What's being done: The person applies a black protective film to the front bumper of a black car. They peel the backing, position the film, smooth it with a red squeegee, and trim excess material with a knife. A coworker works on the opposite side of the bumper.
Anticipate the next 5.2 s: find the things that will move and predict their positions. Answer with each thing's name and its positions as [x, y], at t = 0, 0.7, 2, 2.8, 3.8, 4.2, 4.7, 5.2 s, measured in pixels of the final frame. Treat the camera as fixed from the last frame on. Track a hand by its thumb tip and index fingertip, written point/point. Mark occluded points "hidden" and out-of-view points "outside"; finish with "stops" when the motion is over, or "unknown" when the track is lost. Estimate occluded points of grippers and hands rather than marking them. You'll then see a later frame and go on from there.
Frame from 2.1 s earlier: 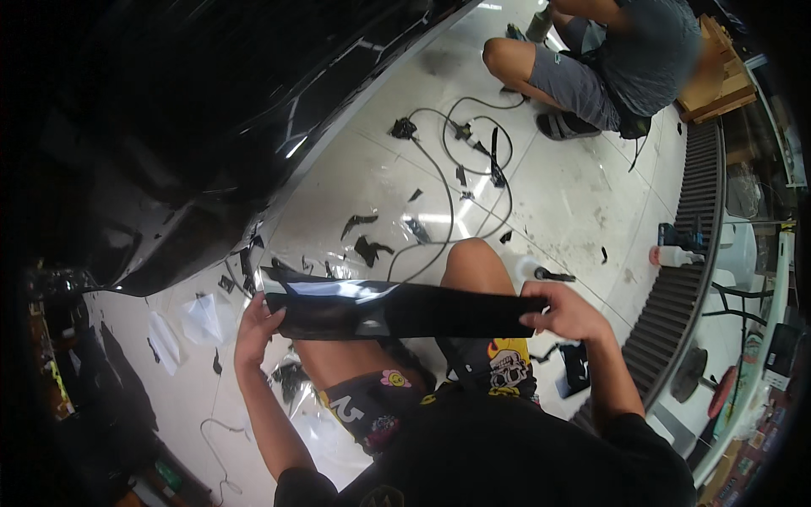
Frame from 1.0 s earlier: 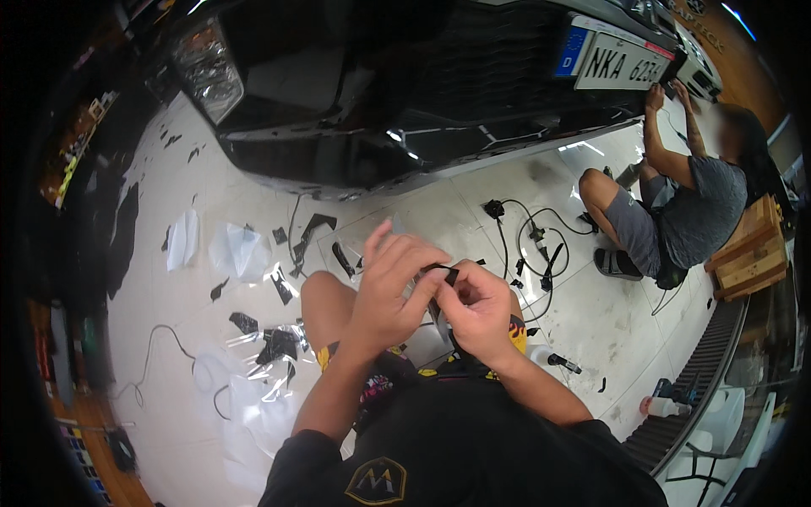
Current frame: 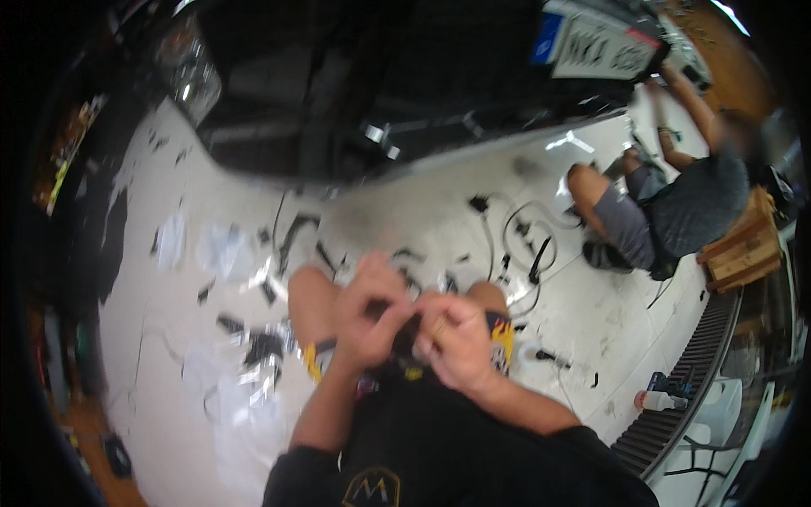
black film strip: [405, 332] [337, 313] [348, 308] [354, 305] [327, 357] [330, 361] [345, 374] [341, 401]
spray bottle with black nozzle: [537, 354] [537, 354] [537, 354] [537, 354] [632, 77] [628, 76] [544, 45] [470, 33]
spray bottle with grey nozzle: [539, 393] [539, 393] [530, 400] [560, 420] stops
left hand: [411, 304]/[401, 301] [257, 281]/[274, 301] [267, 262]/[281, 285] [290, 271]/[305, 292] [277, 346]/[290, 357] [288, 347]/[298, 361] [309, 370]/[322, 372] [302, 398]/[317, 399]
right hand: [425, 314]/[410, 309] [572, 375]/[581, 364] [537, 417]/[545, 412] [529, 383]/[564, 384] outside outside outside outside

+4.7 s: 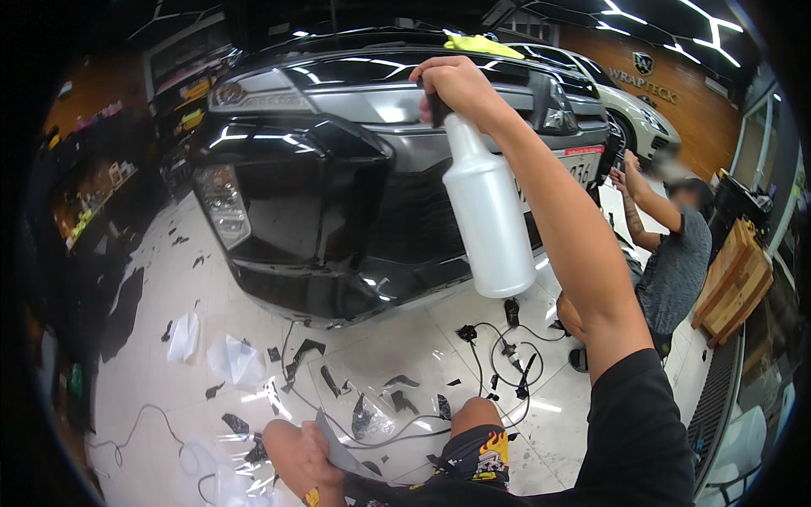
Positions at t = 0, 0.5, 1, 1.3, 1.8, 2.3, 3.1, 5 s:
black film strip: [345, 456] [339, 477] [371, 485] [374, 479] [351, 467] [398, 439] [408, 407] [385, 423]
spray bottle with black nozzle: [485, 203] [436, 201] [448, 189] [432, 184] [566, 282] [558, 451] [547, 458] [547, 458]
left hand: [315, 448]/[325, 454] [307, 467]/[319, 475] [361, 436]/[358, 445] [359, 443]/[357, 450] [333, 432]/[336, 444] [400, 390]/[393, 399] [415, 383]/[405, 385] [398, 414]/[389, 409]
right hand: [430, 86]/[413, 82] [375, 81]/[368, 81] [374, 76]/[356, 76] [380, 70]/[357, 62] [583, 202]/[580, 180] [560, 439]/[561, 442] [418, 395]/[415, 385] [409, 417]/[396, 409]

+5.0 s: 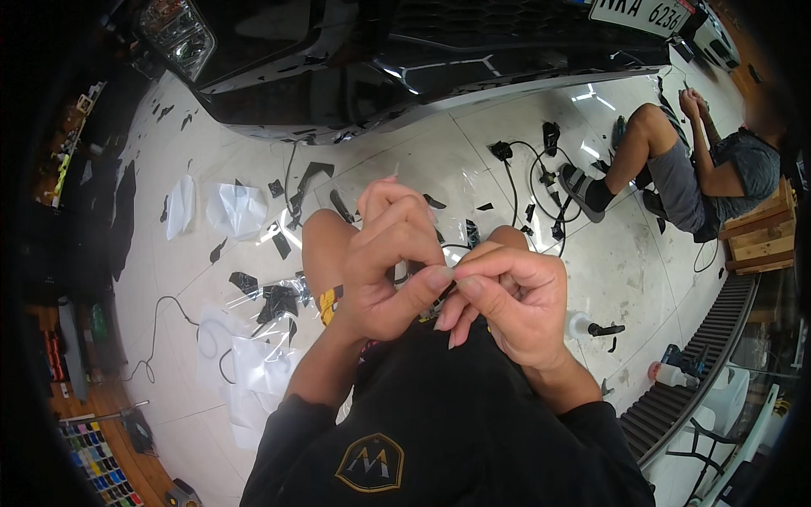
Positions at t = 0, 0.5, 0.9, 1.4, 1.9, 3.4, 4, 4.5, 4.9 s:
black film strip: [431, 298] [409, 313] [383, 296] [391, 289] [359, 284] hidden hidden hidden hidden
left hand: [452, 280]/[436, 270] [393, 234]/[376, 237] [362, 226]/[355, 228] [370, 231]/[362, 226] [428, 186]/[424, 189] unknown
right hand: [471, 286]/[449, 272] [546, 292]/[543, 295] [515, 334]/[497, 329] [508, 364]/[498, 375] [476, 94]/[457, 127] [126, 262]/[130, 254] [54, 324]/[56, 324] [53, 323]/[52, 325] [47, 331]/[47, 333]

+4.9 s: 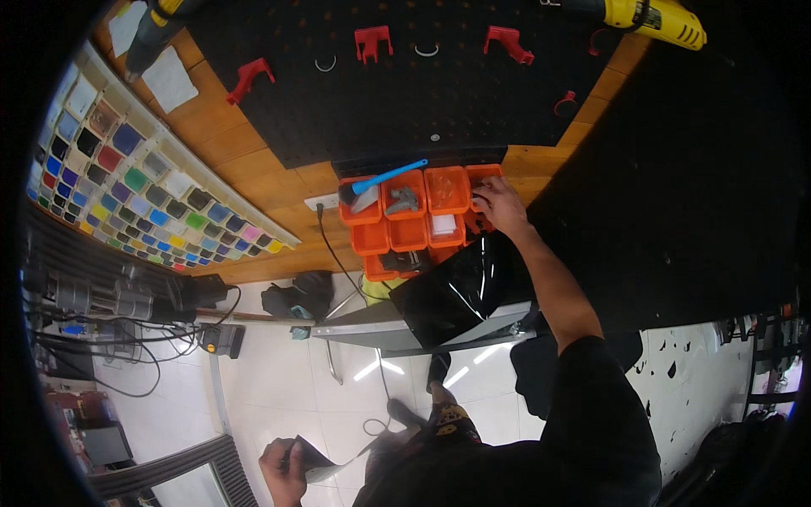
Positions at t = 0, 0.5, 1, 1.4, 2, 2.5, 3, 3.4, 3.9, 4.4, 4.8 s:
black film strip: [323, 466] [320, 434] [291, 417] [288, 420] outside outside outside outside hidden hidden hidden
red squeegee: hidden hidden [504, 176] [385, 374] outside outside outside hidden hidden hidden hidden
left hand: [299, 445]/[297, 449] [304, 417]/[301, 419] [281, 404]/[278, 401] [301, 420]/[303, 414] outside outside outside unknown
right hand: [480, 198]/[477, 184] [482, 204]/[487, 187] [510, 162]/[512, 160] [413, 366]/[416, 362] outside outside outside outside unknown

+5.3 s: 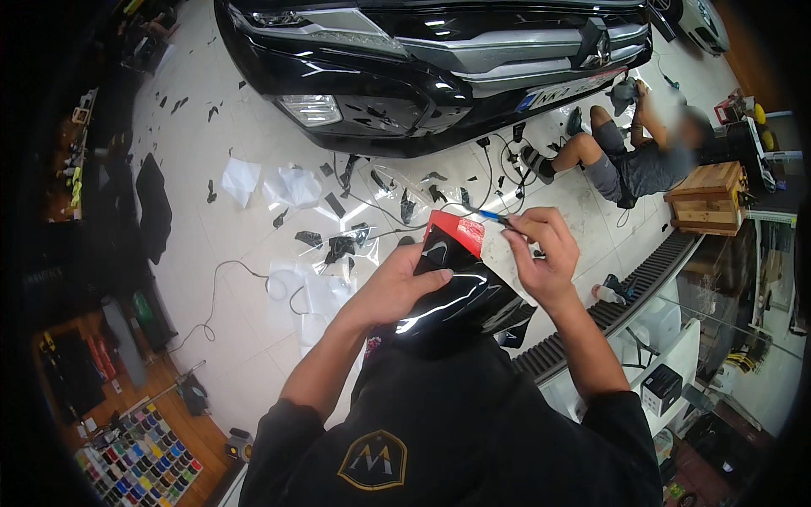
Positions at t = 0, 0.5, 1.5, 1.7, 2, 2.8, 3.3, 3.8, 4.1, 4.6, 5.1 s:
black film strip: [463, 298] [434, 258] [467, 242] [476, 239] [463, 223] [450, 216] [441, 222] [444, 228] stops
red squeegee: [456, 233] [435, 193] [458, 191] [464, 199] [459, 199] [443, 199] [428, 205] [431, 213] stops
slim utility knife: [499, 219] [434, 197] [494, 159] [496, 176] [477, 197] [464, 203] [454, 205] [453, 210] stops
left hand: [452, 276]/[463, 263] [435, 240]/[448, 228] [459, 229]/[464, 221] [466, 230]/[465, 230] [457, 224]/[458, 223] [451, 220]/[451, 215] [433, 216]/[434, 213] [434, 222]/[436, 220] stops
right hand: [506, 231]/[511, 221] [451, 207]/[449, 194] [503, 179]/[502, 162] [503, 194]/[497, 178] [464, 204]/[462, 191] [457, 204]/[455, 199] [444, 215]/[444, 210] [445, 221]/[444, 214] stops

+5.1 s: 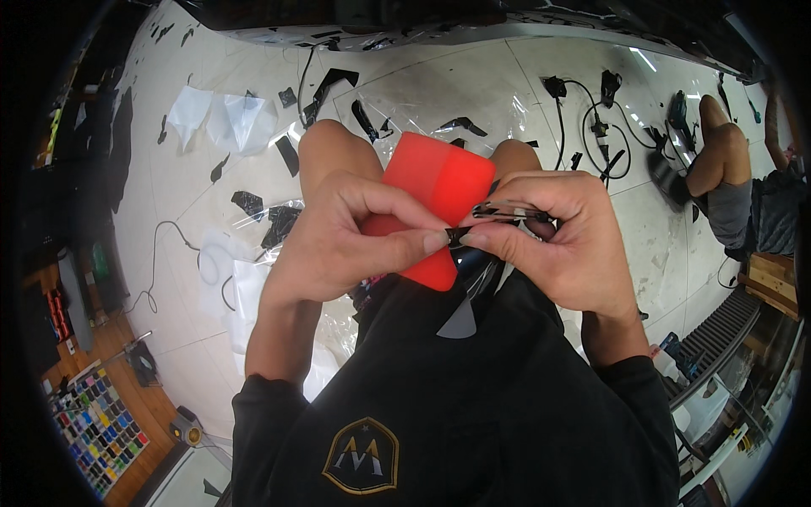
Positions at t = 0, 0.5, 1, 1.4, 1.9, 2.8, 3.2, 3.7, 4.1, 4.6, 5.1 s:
slim utility knife: [514, 213] [501, 215] [501, 214] [492, 207] [483, 203] [484, 200] [483, 202] [486, 206] stops
left hand: [433, 247]/[441, 233] [431, 241]/[436, 233] [422, 242]/[433, 231] [423, 243]/[432, 232] [421, 238]/[430, 231] [418, 241]/[428, 230] [419, 242]/[429, 231] [423, 243]/[433, 233] [423, 246]/[434, 234] [423, 242]/[433, 235] [423, 250]/[431, 234]
right hand: [473, 242]/[479, 226] [471, 241]/[474, 227] [471, 240]/[467, 224] [466, 236]/[465, 220] [464, 233]/[464, 220] [458, 234]/[457, 214] [460, 234]/[458, 215] [463, 236]/[461, 218] [465, 237]/[460, 219] stops

